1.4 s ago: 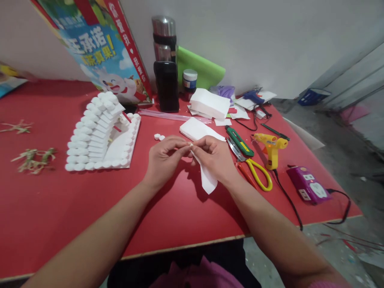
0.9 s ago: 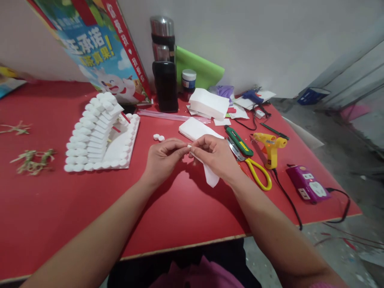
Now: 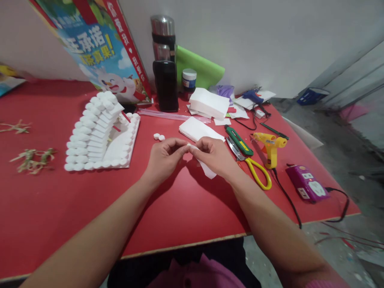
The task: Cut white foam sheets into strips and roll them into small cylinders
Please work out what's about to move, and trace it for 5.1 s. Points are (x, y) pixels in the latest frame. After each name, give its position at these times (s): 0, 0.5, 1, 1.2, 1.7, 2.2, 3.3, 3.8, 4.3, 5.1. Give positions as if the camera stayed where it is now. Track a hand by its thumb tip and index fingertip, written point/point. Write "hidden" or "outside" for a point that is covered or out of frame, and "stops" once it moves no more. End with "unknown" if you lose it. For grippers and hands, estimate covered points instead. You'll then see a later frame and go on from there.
partly rolled white sheet strip: (205, 166) (208, 168) (205, 168) (207, 168) (201, 171) (204, 167) (207, 163) (210, 165) (200, 159) (199, 164)
right hand: (189, 149)/(196, 155) (195, 140)/(195, 152) (191, 152)/(195, 152) (189, 151)/(193, 154) (190, 148)/(193, 155) (192, 145)/(192, 149) (204, 128)/(191, 144) (194, 151)/(188, 149) (188, 147)/(195, 151) (193, 146)/(195, 151)

